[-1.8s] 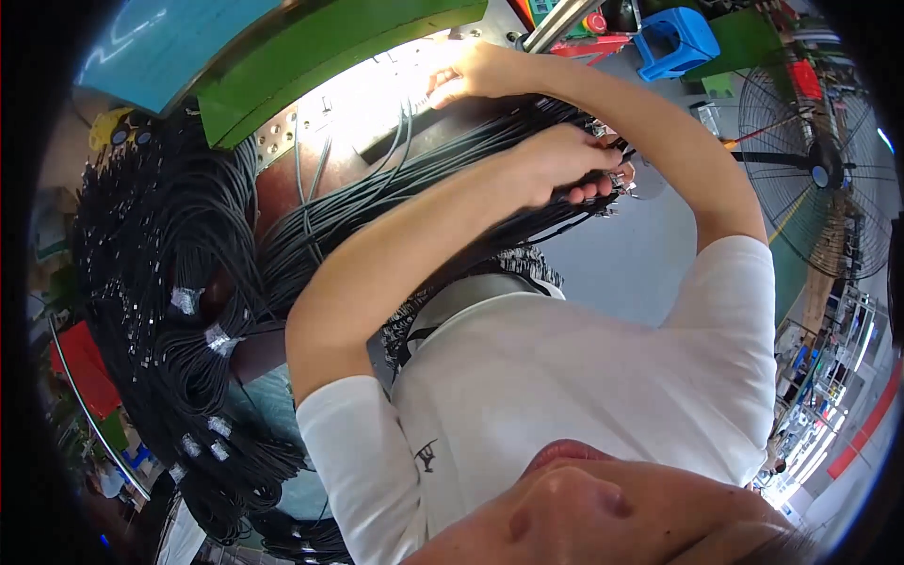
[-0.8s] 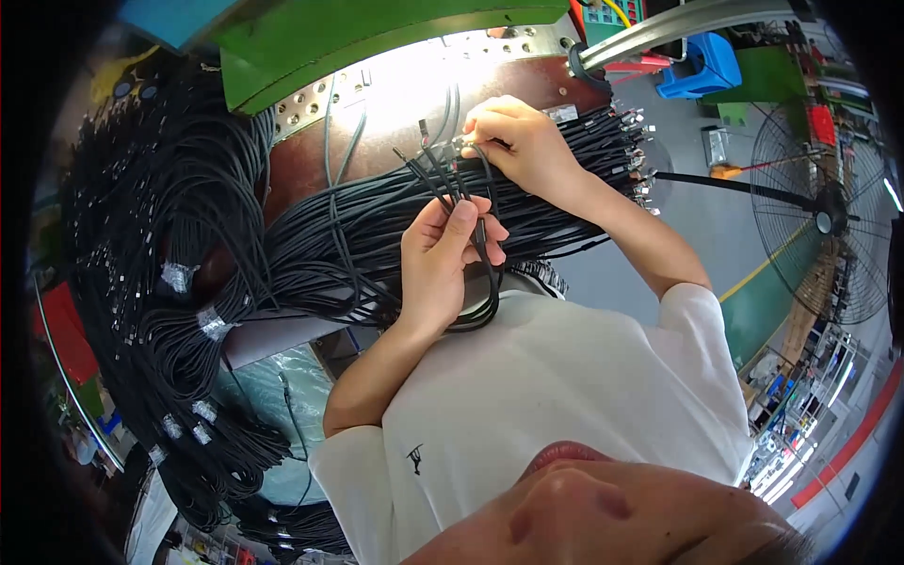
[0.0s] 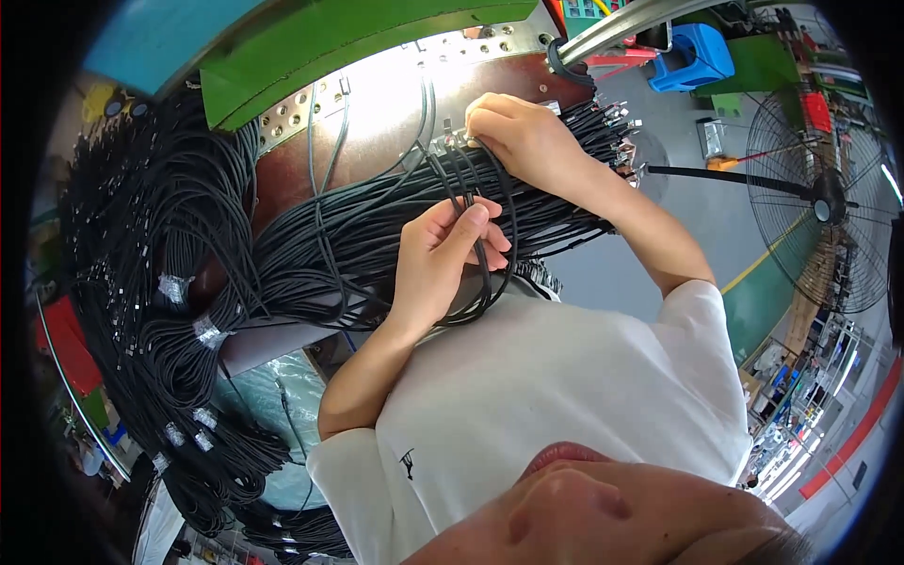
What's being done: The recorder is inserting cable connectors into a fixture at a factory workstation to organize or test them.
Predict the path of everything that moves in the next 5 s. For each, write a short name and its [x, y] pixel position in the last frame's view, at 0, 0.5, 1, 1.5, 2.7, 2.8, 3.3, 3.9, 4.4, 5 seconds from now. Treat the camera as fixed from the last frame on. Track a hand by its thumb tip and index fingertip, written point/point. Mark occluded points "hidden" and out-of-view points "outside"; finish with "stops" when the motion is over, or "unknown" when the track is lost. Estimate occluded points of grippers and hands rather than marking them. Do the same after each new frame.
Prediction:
metal fixture bar: [473, 134] [486, 128] [486, 128] [455, 141] [440, 139] [434, 142] [434, 142] [441, 139] [351, 24] hidden
small bunch of black cables: [353, 184] [353, 184] [353, 184] [353, 184] [353, 184] [345, 183] [389, 141] [157, 325] hidden hidden
small bunch of black cables: [477, 233] [488, 229] [495, 224] [491, 223] [489, 223] [489, 223] [489, 223] [489, 223] [421, 160] [417, 157]
left hand: [480, 205]/[496, 211] [467, 195]/[476, 159] [417, 156]/[457, 127] [466, 162]/[495, 159] [300, 70]/[310, 68] [360, 31]/[386, 30] [376, 65]/[411, 73] [115, 329]/[124, 355] [366, 55]/[396, 61] [317, 42]/[327, 10]
right hand: [485, 139]/[484, 130] [514, 118]/[508, 111] [514, 123]/[505, 117] [524, 132]/[499, 109] [504, 138]/[494, 134] [496, 102]/[477, 92] [403, 5]/[405, 2] [469, 110]/[457, 82] [381, 33]/[366, 18] [380, 26]/[376, 13]

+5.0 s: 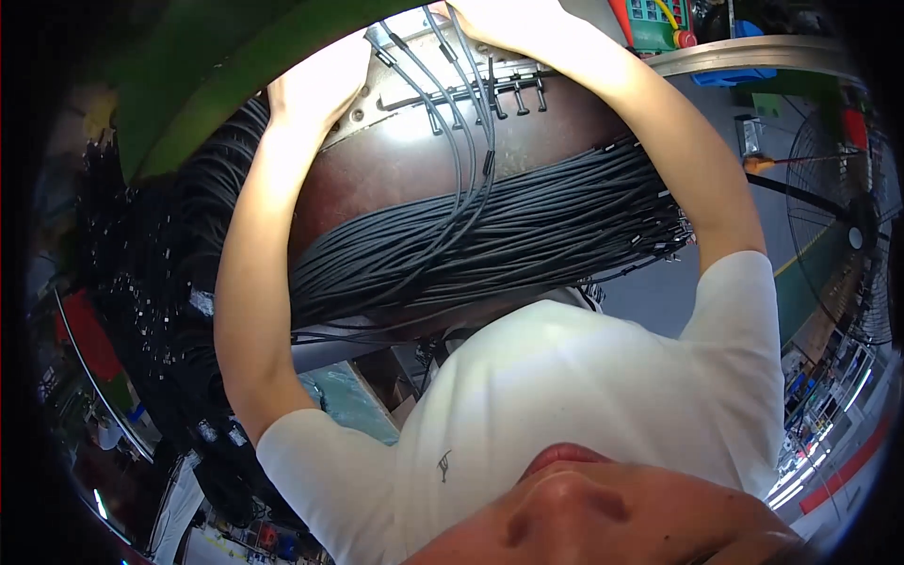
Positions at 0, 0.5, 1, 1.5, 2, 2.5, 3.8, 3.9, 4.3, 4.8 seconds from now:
metal fixture bar: [463, 86] [463, 86] [463, 86] [463, 86] [463, 86] [463, 86] [482, 115] [506, 112] [542, 153] [542, 153]
small bunch of black cables: [469, 169] [469, 169] [469, 169] [469, 169] [469, 169] [399, 203] [447, 211] stops
small bunch of black cables: hidden hidden hidden hidden hidden hidden [634, 202] [623, 229] [537, 229] [516, 236]
black plastic molding runner: [487, 96] [487, 96] [487, 96] [487, 96] [487, 96] [555, 127] hidden hidden hidden hidden
left hand: [352, 37]/outside [351, 41]/[326, 7] [391, 331]/[378, 316] [386, 314]/[370, 296] [465, 368]/[474, 338] [433, 238]/[422, 201] [672, 210]/[660, 232] [654, 252]/[653, 276] [568, 249]/[581, 246] [528, 245]/[547, 238]
right hand: [426, 19]/[419, 3] outside [638, 240]/[638, 217] [618, 232]/[611, 214] [719, 177]/[711, 164] [576, 114]/[584, 96] [514, 111]/[501, 90] [535, 123]/[523, 106] [608, 172]/[555, 171] [547, 217]/[541, 193]

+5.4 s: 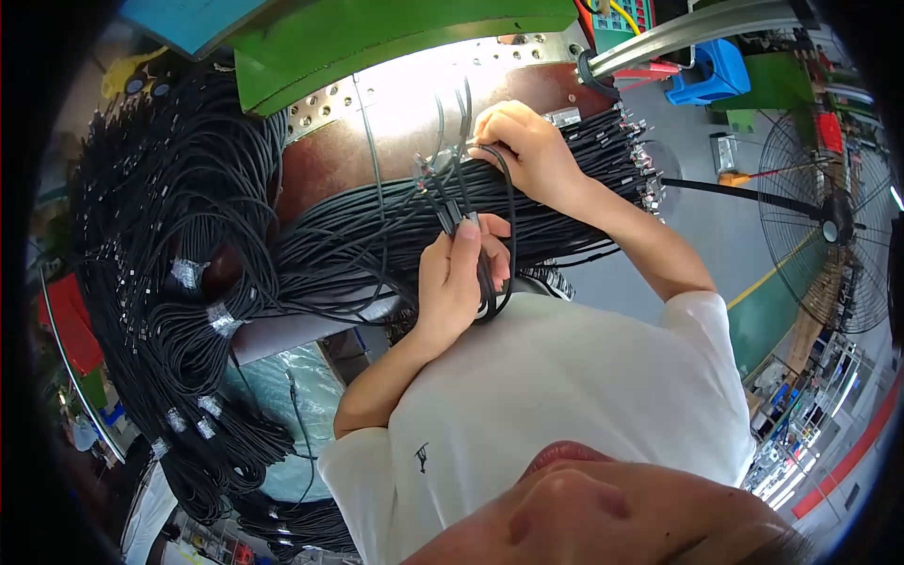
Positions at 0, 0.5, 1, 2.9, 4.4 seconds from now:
metal fixture bar: [494, 137] [497, 139] [494, 140] [481, 140] [480, 148]
small bunch of black cables: [473, 233] [481, 235] [478, 239] [445, 159] [445, 159]
left hand: [465, 218]/[501, 232] [477, 212]/[506, 240] [454, 202]/[493, 201] [341, 54]/[357, 53] [202, 219]/[222, 226]
right hand: [476, 154]/[487, 140] [492, 153]/[489, 139] [514, 156]/[497, 146] [545, 122]/[535, 119] [499, 143]/[486, 121]

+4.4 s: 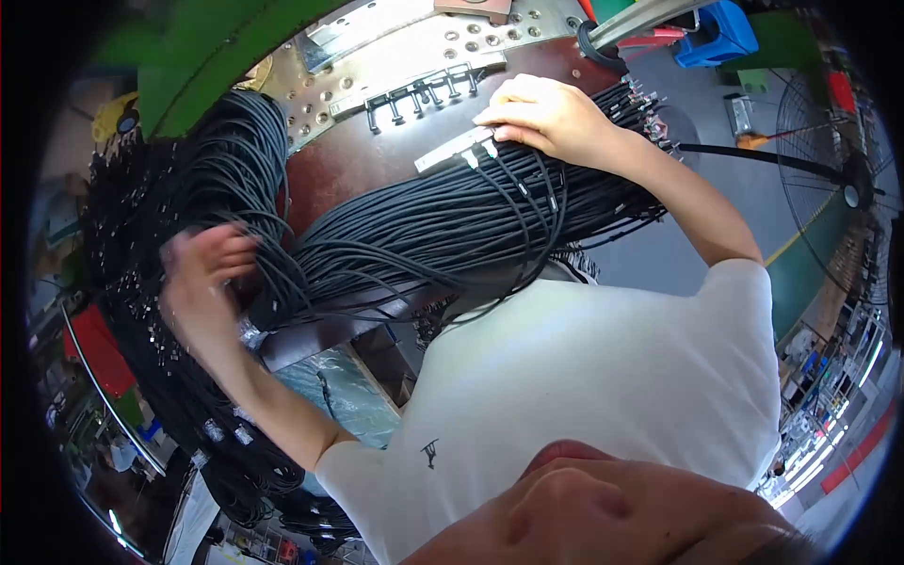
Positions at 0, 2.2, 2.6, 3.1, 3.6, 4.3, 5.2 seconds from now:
metal fixture bar: [417, 86] [417, 86] [417, 86] [417, 86] [417, 86] [417, 86] [454, 97]
small bunch of black cables: [534, 219] [534, 219] [534, 219] [534, 219] [444, 148] [371, 167] [397, 168]
black plastic molding runner: [421, 95] [421, 95] [421, 95] [421, 95] [421, 95] [531, 71] hidden
left hand: [210, 244]/[233, 247] [386, 322]/[372, 311] [388, 314]/[370, 293] [386, 306]/[375, 291] [542, 190]/[519, 137] [371, 215]/[347, 174] [549, 177]/[512, 179]
right hand: [502, 127]/[486, 107] [633, 210]/[636, 190] [600, 211]/[597, 190] [617, 206]/[612, 189] [459, 104]/[452, 61] [596, 91]/[594, 73] [496, 73]/[483, 64]

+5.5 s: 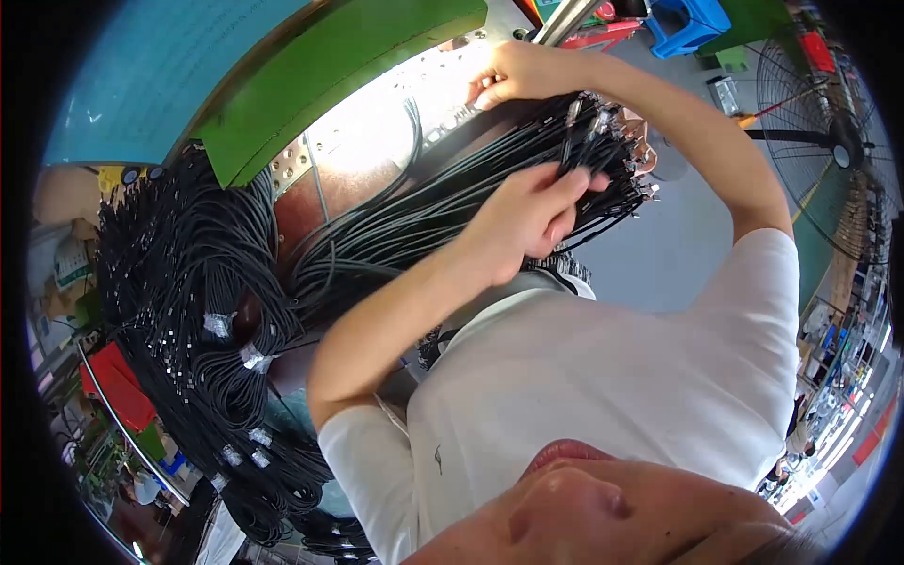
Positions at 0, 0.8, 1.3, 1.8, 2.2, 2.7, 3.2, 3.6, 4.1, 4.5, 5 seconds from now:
small bunch of black cables: [374, 191] [374, 191] [374, 191] [374, 191] [374, 191] [374, 191] [374, 191] [374, 191] [374, 191] [407, 163] [396, 140]
small bunch of black cables: [568, 167] [432, 238] [461, 246] [461, 250] [464, 251] [472, 240] [493, 237] [488, 232] [502, 217] stops
left hand: [580, 174]/[591, 196] [408, 220]/[434, 195] [449, 232]/[483, 244] [455, 240]/[491, 253] [430, 223]/[475, 223] [464, 218]/[495, 231] [487, 219]/[519, 241] [483, 199]/[510, 230] [410, 195]/[433, 198] [329, 64]/[362, 56] [324, 60]/[364, 51]
right hand: [488, 111]/[471, 104] [452, 176]/[446, 167] [467, 173]/[453, 156] [474, 188]/[453, 176] [481, 182]/[453, 171] [492, 155]/[488, 142] [482, 159]/[479, 148] [501, 148]/[491, 139] [512, 141]/[512, 135] [515, 135]/[501, 126] [370, 16]/[376, 10]

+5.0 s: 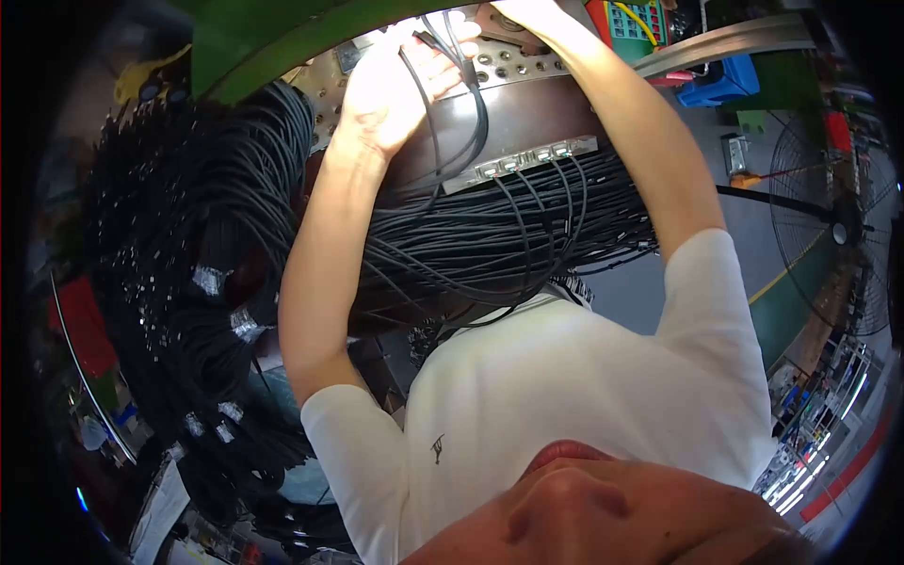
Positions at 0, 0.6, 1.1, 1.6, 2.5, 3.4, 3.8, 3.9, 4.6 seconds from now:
small bunch of black cables: [455, 127] [171, 308] hidden hidden hidden hidden hidden hidden hidden
small bunch of black cables: [548, 226] [548, 226] [462, 171] [457, 164] [457, 164] [457, 164] [457, 164] [457, 164] [405, 176]
black plastic molding runner: hidden [480, 137] [480, 137] [480, 137] [480, 137] [480, 137] [480, 137] [480, 137] [515, 134]
left hand: [412, 24]/[451, 29] [120, 311]/[128, 307] [456, 105]/[486, 122] [380, 34]/[373, 54] [378, 40]/[360, 21] [377, 326]/[365, 309] [371, 314]/[362, 294] [376, 312]/[366, 295] [411, 236]/[379, 183]
right hand: outside [505, 103]/[496, 73] [437, 48]/[425, 30] [448, 30]/[449, 27] [458, 31]/[452, 27] [603, 246]/[601, 226] [597, 238]/[593, 226] [602, 239]/[597, 227] [548, 138]/[555, 109]

